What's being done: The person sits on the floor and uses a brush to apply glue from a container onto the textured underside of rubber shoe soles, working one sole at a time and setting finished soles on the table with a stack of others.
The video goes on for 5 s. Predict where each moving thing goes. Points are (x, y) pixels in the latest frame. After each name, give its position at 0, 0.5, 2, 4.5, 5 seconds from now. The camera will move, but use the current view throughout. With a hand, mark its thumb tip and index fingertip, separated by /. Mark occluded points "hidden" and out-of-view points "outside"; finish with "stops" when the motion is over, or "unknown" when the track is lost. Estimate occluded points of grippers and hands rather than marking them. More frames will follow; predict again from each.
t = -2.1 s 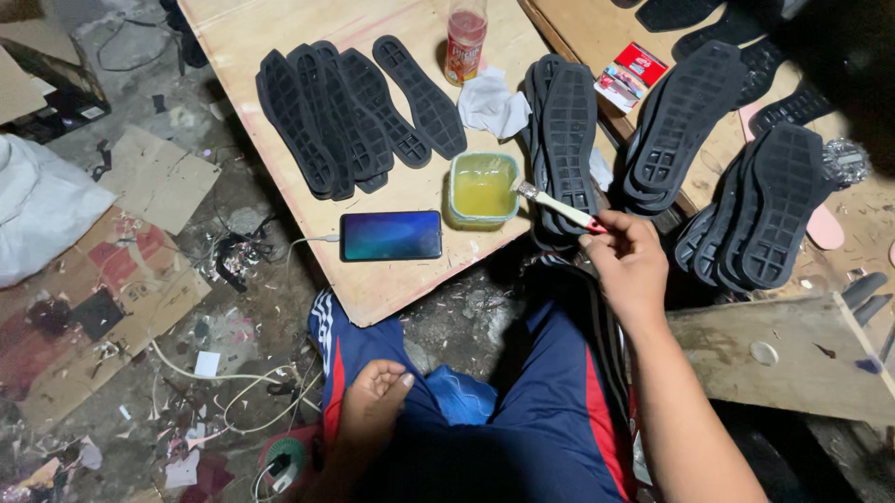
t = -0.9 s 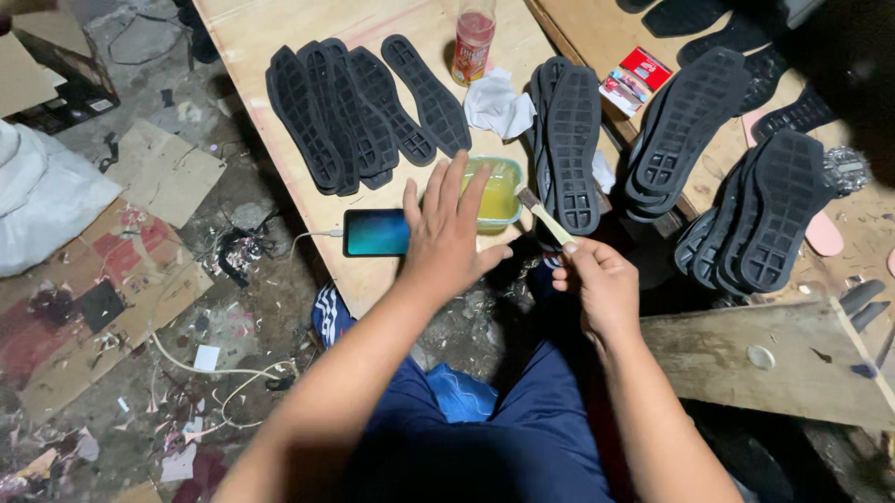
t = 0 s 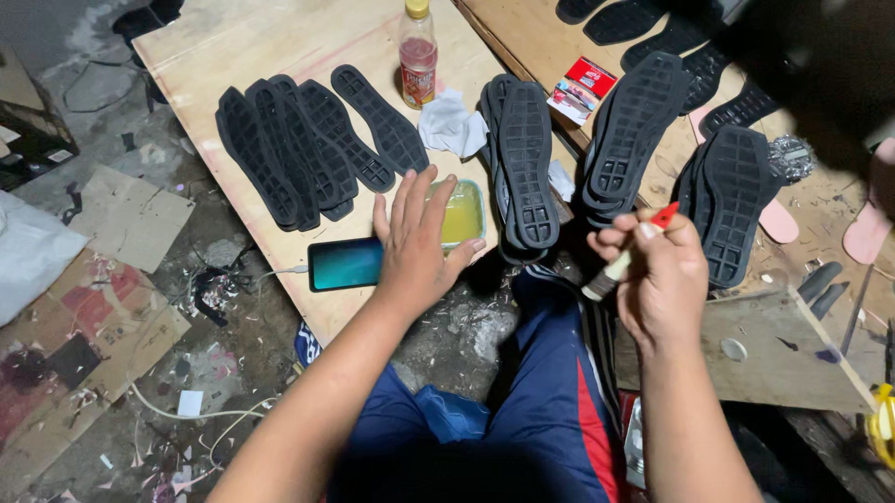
glue brush with cream handle and red tip: (628, 256) (569, 226) (561, 357) hidden (556, 279)
black rubber shoe sole: (527, 163) (527, 159) (350, 427) (319, 451) (349, 443)
left hand: (479, 246)/(449, 180) (440, 345)/(426, 309) (375, 414)/(369, 426) unknown
right hand: (647, 227)/(644, 219) (543, 221)/(559, 198) (528, 353)/(511, 340) outside/(640, 457) (611, 264)/(570, 266)

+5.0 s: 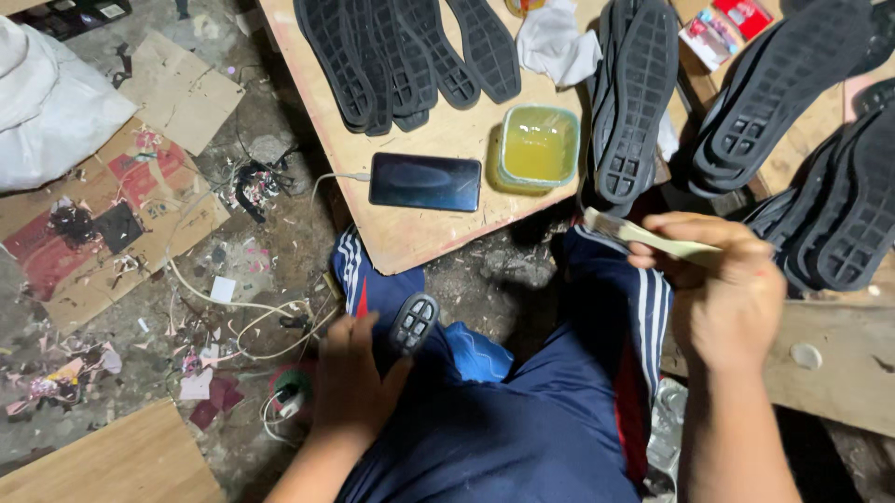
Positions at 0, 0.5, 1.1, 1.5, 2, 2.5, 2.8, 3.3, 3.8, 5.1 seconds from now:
glue brush with cream handle and red tip: (660, 242) (592, 148) (579, 129) (562, 135) (618, 171) (682, 246) (681, 264) (642, 275) (573, 134) (597, 198)
black rubber shoe sole: (387, 361) (391, 348) (408, 349) (414, 329) (430, 301) (502, 316) (522, 331) (505, 332) (441, 320) (406, 311)
left hand: (408, 357)/(376, 310) (395, 357)/(408, 324) (386, 324)/(435, 284) (392, 316)/(431, 250) (413, 292)/(443, 218) (488, 314)/(514, 222) (510, 330)/(543, 237) (495, 336)/(528, 243) (418, 314)/(465, 235) (393, 287)/(459, 210)
right hand: (739, 237)/(680, 231) (581, 157)/(589, 139) (561, 143)/(569, 127) (552, 145)/(558, 129) (616, 163)/(602, 163) (664, 253)/(675, 224) (641, 266)/(663, 244) (608, 266)/(621, 248) (562, 146)/(568, 129) (593, 200)/(597, 185)

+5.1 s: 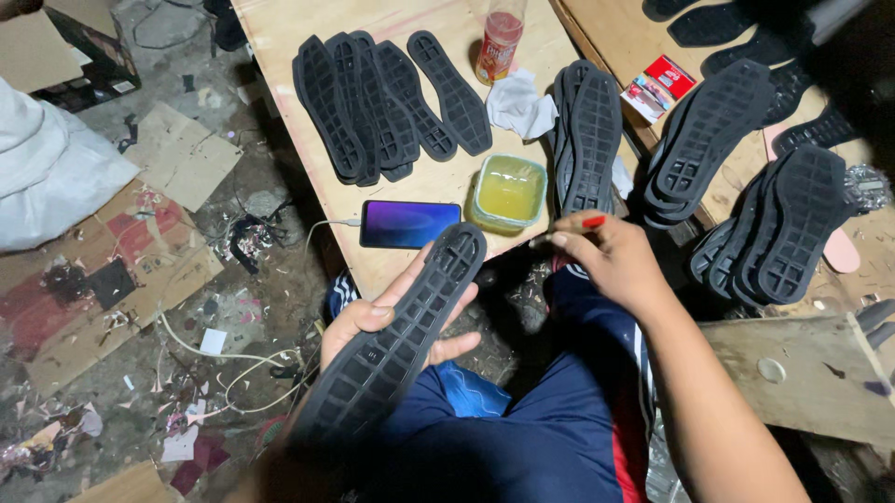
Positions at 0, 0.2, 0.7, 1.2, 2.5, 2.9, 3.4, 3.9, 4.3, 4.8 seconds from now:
glue brush with cream handle and red tip: (565, 232) (616, 253) (594, 282) (589, 298) (529, 186) (580, 205) (586, 256) (580, 296) (560, 305) (529, 186)
black rubber shoe sole: (394, 335) (410, 345) (435, 350) (428, 346) (411, 326) (417, 320) (437, 328) (444, 321) (450, 311) (408, 300)
left hand: (382, 314)/(441, 246) (398, 329)/(459, 258) (427, 352)/(478, 272) (406, 345)/(468, 267) (368, 338)/(431, 267) (368, 337)/(441, 253) (387, 347)/(457, 265) (395, 335)/(465, 264) (403, 319)/(472, 249) (362, 309)/(421, 236)
right hand: (561, 234)/(564, 221) (598, 266)/(601, 252) (573, 292)/(580, 278) (566, 301)/(576, 285) (519, 191)/(525, 181) (570, 204)/(566, 198) (564, 269)/(573, 250) (546, 305)/(555, 286) (537, 313)/(543, 296) (524, 195)/(527, 181)

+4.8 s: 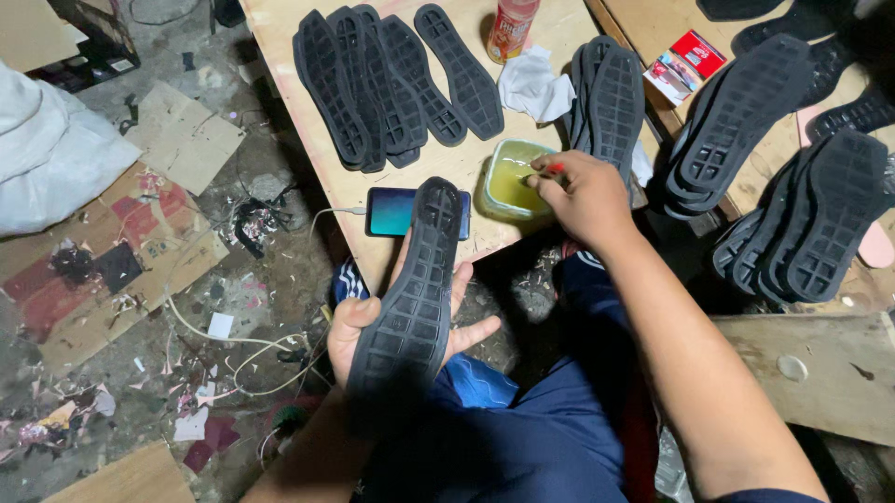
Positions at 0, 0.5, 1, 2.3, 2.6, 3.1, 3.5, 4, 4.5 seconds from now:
glue brush with cream handle and red tip: (543, 173) (590, 184) (598, 265) (577, 373) (587, 363) (625, 236) (537, 178) (590, 216) (583, 293)
black rubber shoe sole: (415, 296) (431, 274) (480, 270) (505, 215) (519, 216) (455, 220) (422, 240) (433, 226) (508, 217)
left hand: (368, 307)/(430, 228) (384, 281)/(451, 210) (432, 283)/(503, 203) (454, 234)/(509, 150) (464, 242)/(523, 153) (404, 236)/(446, 147) (372, 247)/(414, 164) (385, 216)/(429, 155) (473, 224)/(502, 149)
right hand: (537, 182)/(540, 167) (581, 191)/(577, 180) (583, 279)/(590, 256) (554, 382)/(571, 364) (558, 370)/(575, 354) (615, 247)/(616, 232) (530, 181)/(534, 167) (594, 206)/(590, 196) (554, 304)/(578, 279)

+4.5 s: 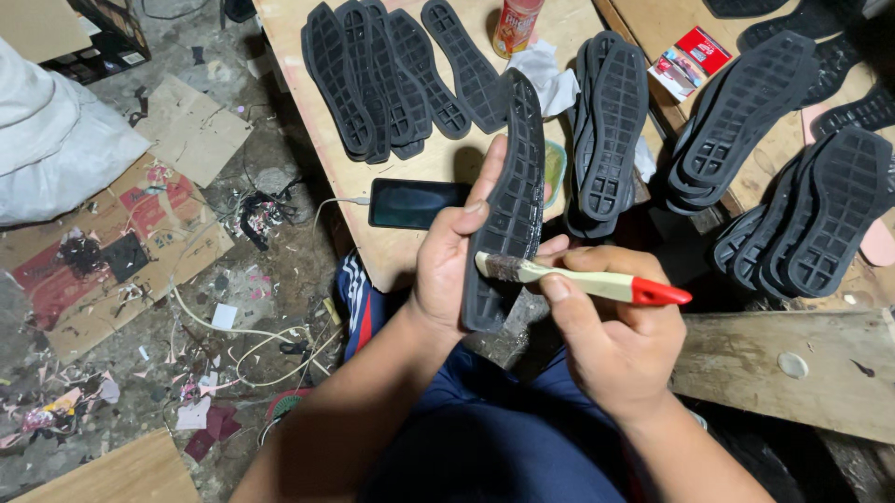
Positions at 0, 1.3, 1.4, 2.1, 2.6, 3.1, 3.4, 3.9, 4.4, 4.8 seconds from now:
glue brush with cream handle and red tip: (582, 281) (569, 352) (579, 358) (627, 319) (557, 171) (562, 185) (602, 217) (570, 268) (550, 325) (572, 293)
black rubber shoe sole: (509, 205) (533, 203) (527, 203) (515, 210) (426, 239) (417, 246) (448, 248) (492, 239) (502, 242) (503, 262)
left hand: (475, 211)/(505, 139) (486, 197)/(532, 136) (481, 194)/(531, 130) (458, 214)/(511, 140) (324, 213)/(435, 166) (322, 220)/(426, 174) (362, 219)/(453, 178) (416, 224)/(493, 176) (408, 215)/(503, 176) (404, 218)/(525, 199)
right hand: (554, 292)/(577, 266) (557, 372)/(557, 352) (560, 373)/(559, 356) (594, 328)/(610, 310) (552, 177)/(561, 161) (563, 186)/(567, 176) (601, 196)/(593, 203) (546, 271)/(562, 252) (519, 334)/(531, 315) (543, 300)/(557, 282)

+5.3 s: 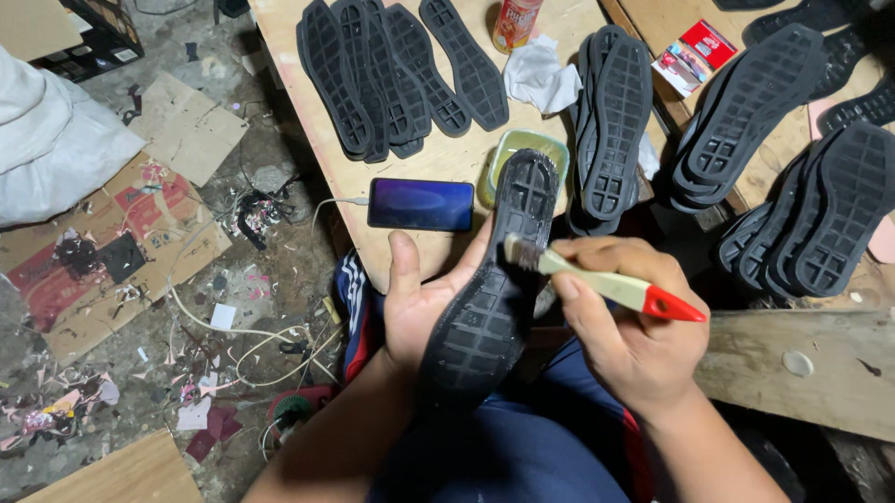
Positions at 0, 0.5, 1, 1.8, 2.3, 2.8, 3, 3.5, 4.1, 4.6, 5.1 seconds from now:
glue brush with cream handle and red tip: (603, 282) (590, 273) (541, 352) (576, 266) (555, 164) (592, 173) (608, 199) (547, 298) (617, 209) (621, 218) (616, 249)
black rubber shoe sole: (496, 279) (496, 292) (482, 299) (461, 325) (426, 303) (420, 297) (433, 285) (468, 271) (465, 304) (460, 310) (439, 307)
left hand: (387, 226)/(518, 209) (391, 245)/(520, 234) (380, 249)/(509, 244) (373, 281)/(499, 259) (319, 269)/(445, 233) (353, 262)/(443, 227) (363, 239)/(453, 202) (401, 225)/(474, 180) (398, 280)/(494, 225) (385, 286)/(484, 230) (358, 276)/(474, 238)
right hand: (565, 282)/(592, 260) (558, 284)/(572, 264) (531, 345)/(530, 313) (554, 271)/(559, 254) (544, 168)/(550, 153) (583, 178)/(580, 168) (612, 183)/(604, 183) (518, 300)/(533, 274) (579, 214)/(601, 195) (592, 211)/(611, 203) (579, 251)/(593, 235)

